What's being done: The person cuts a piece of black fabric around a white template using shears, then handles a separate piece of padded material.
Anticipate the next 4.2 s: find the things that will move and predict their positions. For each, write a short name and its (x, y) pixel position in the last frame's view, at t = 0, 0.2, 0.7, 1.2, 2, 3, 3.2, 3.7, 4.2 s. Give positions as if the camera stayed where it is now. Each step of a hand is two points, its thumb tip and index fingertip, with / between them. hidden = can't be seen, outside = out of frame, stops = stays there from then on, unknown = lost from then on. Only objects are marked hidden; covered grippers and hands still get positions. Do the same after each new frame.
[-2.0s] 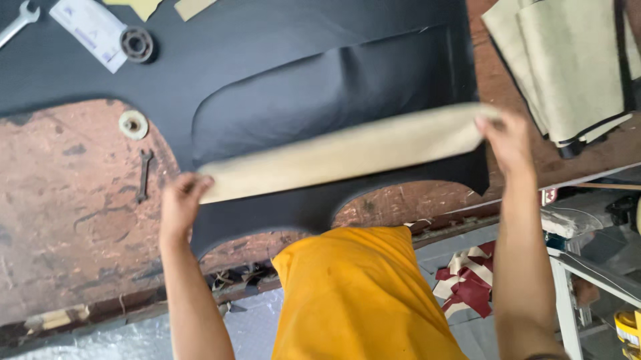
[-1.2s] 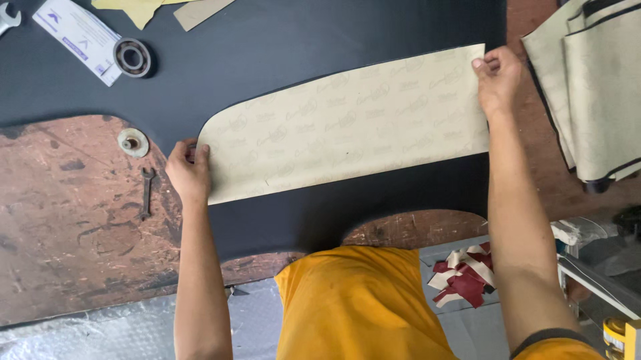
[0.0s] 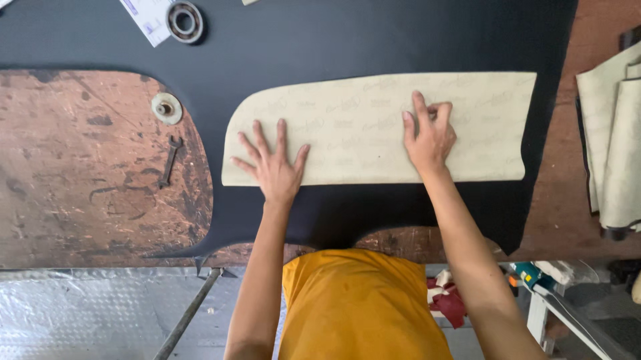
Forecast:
black fabric panel with cream backing: (376, 130) (387, 128) (392, 129) (390, 127) (402, 129) (364, 147) (362, 145) (350, 138) (346, 138)
left hand: (310, 145)/(284, 117) (313, 145)/(288, 118) (314, 150)/(288, 124) (311, 149)/(289, 126) (274, 118)/(263, 108) (235, 182)/(237, 175) (227, 184)/(231, 175) (297, 179)/(284, 151) (297, 180)/(282, 150)
right hand: (402, 113)/(413, 91) (421, 113)/(430, 94) (512, 96)/(526, 78) (519, 83)/(529, 68) (544, 76)/(546, 74) (497, 182)/(499, 180) (495, 179)/(499, 175) (445, 162)/(462, 137) (439, 163)/(454, 134)

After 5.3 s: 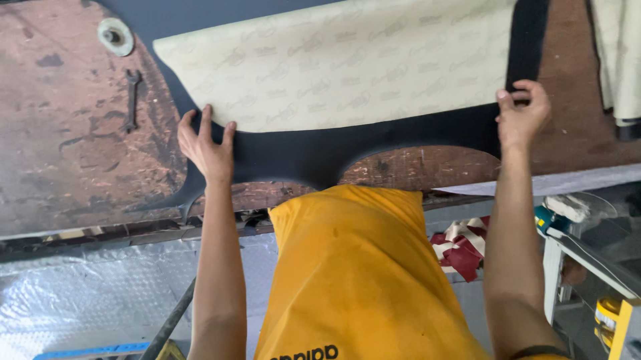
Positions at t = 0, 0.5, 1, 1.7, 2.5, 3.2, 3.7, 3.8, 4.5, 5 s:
black fabric panel with cream backing: (351, 65) (345, 66) (337, 62) (354, 60) (364, 68) (363, 58) (351, 46) (349, 46) (363, 60) (394, 51)
left hand: (234, 126)/(210, 107) (234, 126)/(208, 106) (277, 109)/(253, 83) (321, 67)/(301, 30) (297, 61)/(271, 34) (237, 54)/(204, 39) (236, 36)/(202, 20) (243, 35)/(207, 18) (261, 31)/(225, 16) (283, 23)/(243, 4)
right hand: (498, 95)/(513, 87) (417, 94)/(431, 65) (411, 88)/(422, 58) (327, 65)/(321, 39) (485, 2)/outside outside outside outside outside (576, 27)/(600, 9)

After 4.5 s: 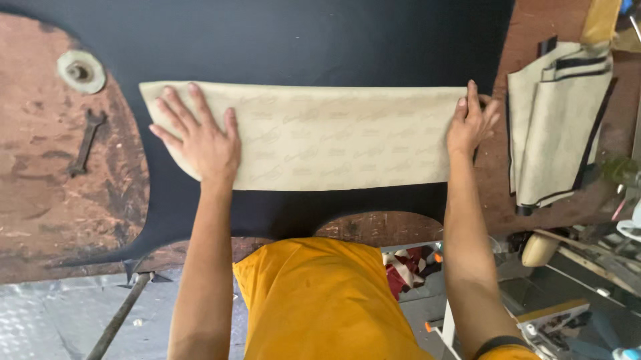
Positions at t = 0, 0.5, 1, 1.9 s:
black fabric panel with cream backing: (325, 138) (354, 134) (365, 132) (323, 135)
left hand: (232, 107)/(191, 82) (256, 103)/(214, 76) (263, 104)/(223, 80) (237, 118)/(217, 100)
right hand: (462, 100)/(472, 83) (483, 134)/(498, 126) (470, 169)/(479, 169) (337, 156)/(334, 134)

